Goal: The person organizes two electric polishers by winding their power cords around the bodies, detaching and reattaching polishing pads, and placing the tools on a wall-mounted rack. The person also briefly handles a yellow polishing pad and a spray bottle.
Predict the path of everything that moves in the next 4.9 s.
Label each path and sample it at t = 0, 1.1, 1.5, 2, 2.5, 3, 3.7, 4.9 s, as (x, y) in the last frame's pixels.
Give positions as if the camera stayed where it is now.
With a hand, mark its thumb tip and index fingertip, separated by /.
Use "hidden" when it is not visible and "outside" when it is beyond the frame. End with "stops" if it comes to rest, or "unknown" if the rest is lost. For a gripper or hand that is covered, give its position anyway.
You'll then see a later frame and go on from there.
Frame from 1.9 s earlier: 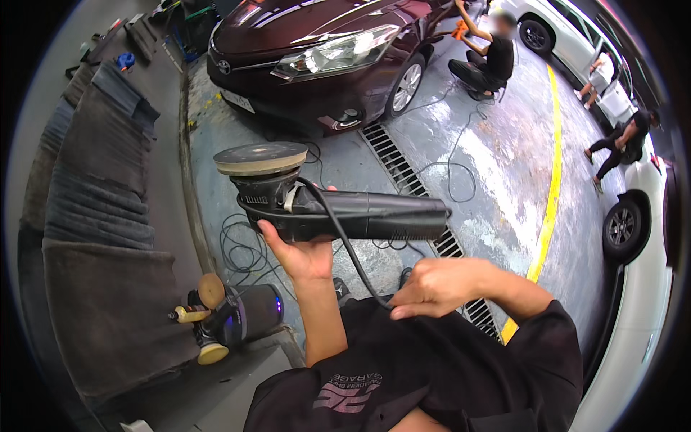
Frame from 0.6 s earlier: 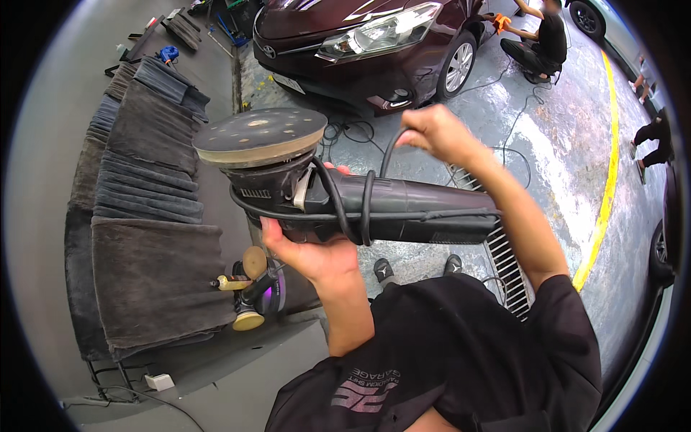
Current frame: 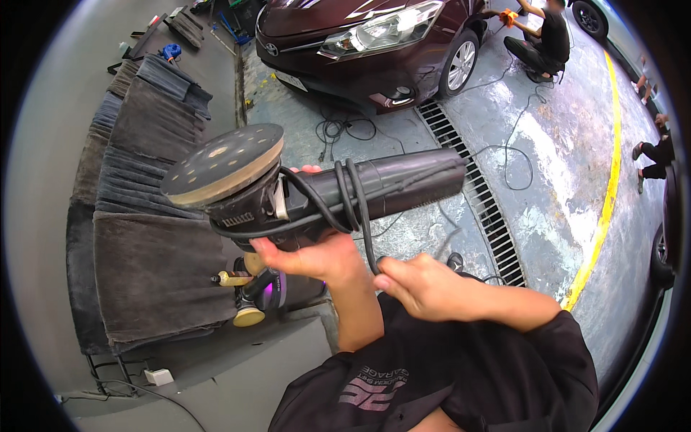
black electric polisher: (318, 197) (353, 221) (327, 213) (331, 209) (362, 232) (336, 211) (340, 243) (318, 226)
black power cord: (356, 205) (376, 231) (375, 218) (385, 215) (384, 243) (384, 220) (377, 244) (341, 228)
left hand: (249, 240)/(280, 173) (253, 238)/(314, 162) (255, 236)/(283, 174) (268, 249)/(281, 181) (258, 257)/(320, 182) (260, 244)/(288, 184) (245, 270)/(303, 200) (248, 275)/(270, 204)
right hand: (381, 280)/(387, 274) (386, 244)/(385, 244) (423, 167)/(441, 165) (449, 185)/(457, 205) (394, 258)/(384, 257) (429, 194)/(450, 191) (399, 190)/(406, 179) (371, 298)/(377, 287)

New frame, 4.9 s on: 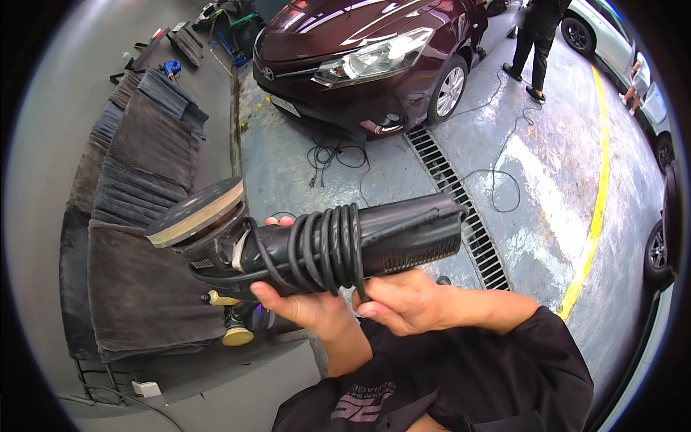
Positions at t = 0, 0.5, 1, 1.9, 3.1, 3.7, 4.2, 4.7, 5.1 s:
black electric polisher: (308, 246) (243, 247) (207, 246) (263, 252) (289, 238) (287, 242) (287, 263) (274, 252) (274, 272)
black power cord: (329, 248) (272, 250) (231, 246) (307, 253) (342, 243) (339, 244) (322, 271) (318, 249) (314, 277)
left hand: (242, 290)/(263, 225) (185, 269)/(209, 221) (185, 258)/(196, 231) (222, 273)/(238, 228) (252, 258)/(263, 214) (235, 280)/(245, 220) (220, 284)/(251, 227) (213, 295)/(231, 233) (204, 302)/(234, 237)
right hand: (357, 314)/(363, 304) (292, 273)/(292, 264) (268, 229)/(293, 229) (373, 223)/(394, 221) (393, 238)/(393, 261) (384, 288)/(375, 307) (384, 195)/(398, 185) (354, 308)/(355, 310) (371, 181)/(385, 178)

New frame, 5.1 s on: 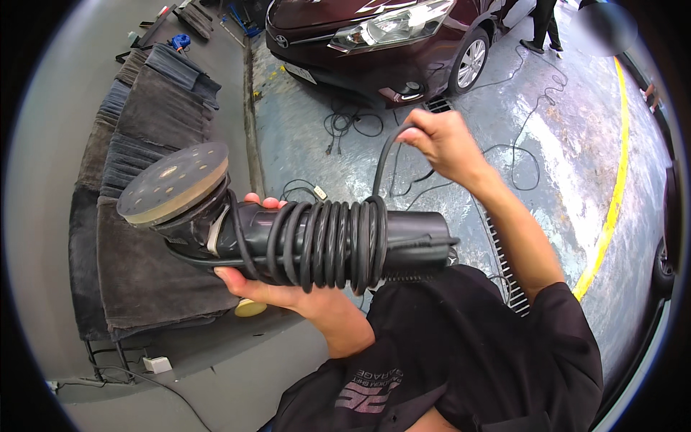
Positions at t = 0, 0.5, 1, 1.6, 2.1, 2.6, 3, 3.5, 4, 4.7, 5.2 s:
black electric polisher: (289, 238) (288, 225) (285, 224) (303, 217) (285, 205) (306, 211) (289, 214) (274, 220) (332, 295) (345, 422) outside
black power cord: (333, 244) (331, 223) (347, 228) (351, 225) (343, 204) (356, 222) (348, 215) (340, 211) (373, 269) (384, 387) (357, 391)
left hand: (213, 271)/(247, 199) (217, 269)/(242, 201) (234, 253)/(255, 196) (231, 245)/(261, 191) (247, 226)/(260, 185) (236, 236)/(263, 187) (253, 228)/(262, 192) (242, 247)/(245, 202) (267, 340)/(273, 271) outside/(314, 428) outside
right hand: (397, 143)/(411, 140) (376, 280)/(379, 280) (389, 172)/(413, 145) (380, 230)/(368, 225) (403, 200)/(434, 198) (372, 208)/(375, 205) (391, 172)/(414, 160) (385, 246)/(393, 258) (369, 222)/(371, 209) (424, 371)/(435, 365) (355, 374)/(337, 374)

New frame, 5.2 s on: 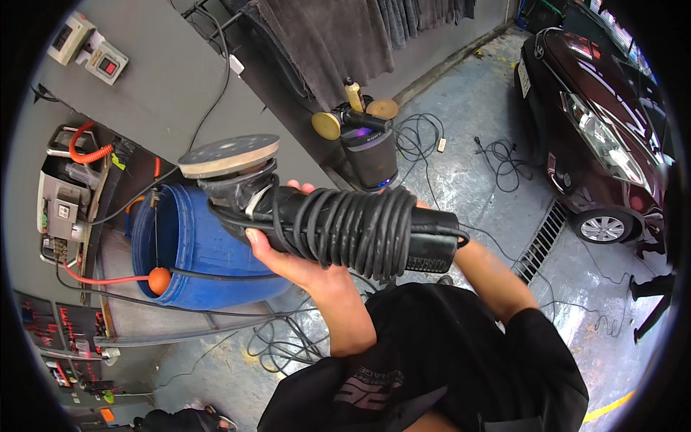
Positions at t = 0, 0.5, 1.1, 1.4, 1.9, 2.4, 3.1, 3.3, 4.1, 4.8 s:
black electric polisher: (315, 224) (281, 190) (332, 194) (342, 196) (381, 202) (369, 194) (374, 192) (402, 212) (373, 186) (414, 207)
black power cord: (358, 231) (329, 194) (390, 217) (395, 214) (409, 223) (425, 221) (424, 212) (430, 242) (433, 205) (445, 236)
left hand: (245, 232)/(274, 187) (266, 197)/(261, 173) (278, 193)/(310, 163) (319, 198)/(316, 168) (323, 202)/(359, 165) (348, 198)/(347, 163) (331, 197)/(350, 166) (343, 202)/(385, 169) (351, 199)/(346, 163) (346, 191)/(386, 162)
right hand: (379, 216)/(370, 201) (368, 219)/(397, 227) (386, 186)/(385, 178) (428, 192)/(451, 182) (401, 254)/(393, 246) (468, 197)/(491, 187) (395, 265)/(394, 264) (426, 208)/(434, 197) (463, 204)/(463, 224) (408, 232)/(419, 225)

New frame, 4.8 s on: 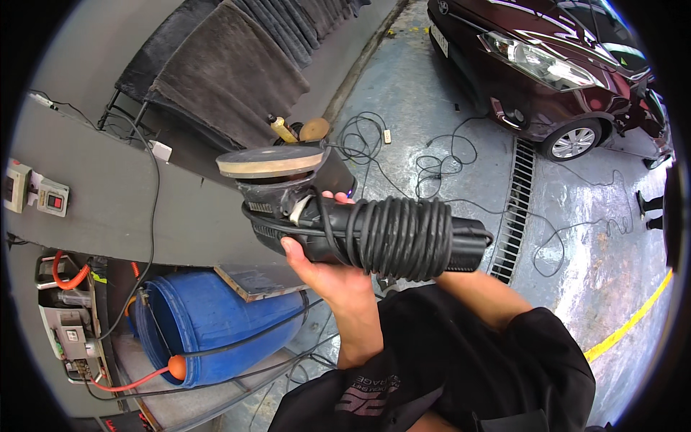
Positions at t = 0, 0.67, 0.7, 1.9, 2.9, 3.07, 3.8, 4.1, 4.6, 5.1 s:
black electric polisher: (351, 229) (322, 220) (323, 219) (337, 215) (353, 222) (340, 230) (326, 230) (337, 232) (322, 241) (296, 229)
black power cord: (402, 238) (383, 220) (386, 218) (393, 216) (405, 221) (396, 235) (375, 227) (398, 230) (381, 248) (357, 217)
left hand: (278, 242)/(310, 195) (291, 238)/(295, 201) (290, 238)/(297, 201) (286, 228)/(305, 195) (286, 233)/(308, 200) (277, 242)/(301, 203) (277, 252)/(291, 216) (263, 254)/(294, 205) (260, 259)/(285, 210) (246, 270)/(252, 212)
right hand: (362, 249)/(372, 237) (388, 272)/(414, 270) (385, 278)/(407, 279) (375, 277)/(383, 278) (381, 210)/(381, 190) (380, 186)/(388, 168) (370, 272)/(384, 279) (372, 277)/(368, 268) (389, 210)/(412, 190) (375, 260)/(384, 283)

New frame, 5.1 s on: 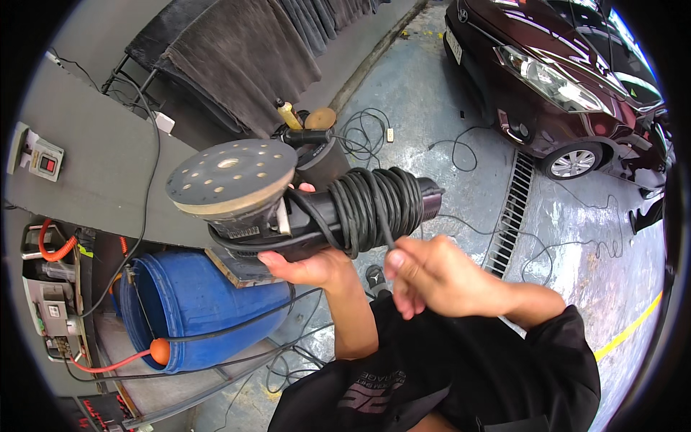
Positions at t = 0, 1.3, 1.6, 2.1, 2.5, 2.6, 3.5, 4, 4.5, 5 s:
black electric polisher: (308, 216) (315, 207) (319, 226) (274, 225) (242, 225) (235, 224) (188, 228) (189, 228) (193, 244) (217, 227)
black power cord: (376, 208) (362, 202) (380, 234) (334, 207) (301, 185) (294, 185) (209, 193) (198, 195) (195, 230) (219, 215)
left hand: (252, 256)/(261, 195) (239, 262)/(266, 184) (244, 248)/(286, 186) (245, 277)/(233, 219) (209, 311)/(181, 232) (200, 314)/(176, 229) (149, 337)/(115, 269) (141, 346)/(111, 281) (141, 352)/(111, 288) (153, 321)/(132, 256)
right hand: (392, 254)/(397, 279) (373, 258)/(368, 249) (373, 195)/(370, 179) (372, 190)/(391, 186) (347, 242)/(356, 231) (347, 249)/(354, 236) (367, 242)/(351, 233) (363, 269)/(354, 248) (347, 259)/(356, 256) (358, 254)/(357, 247)

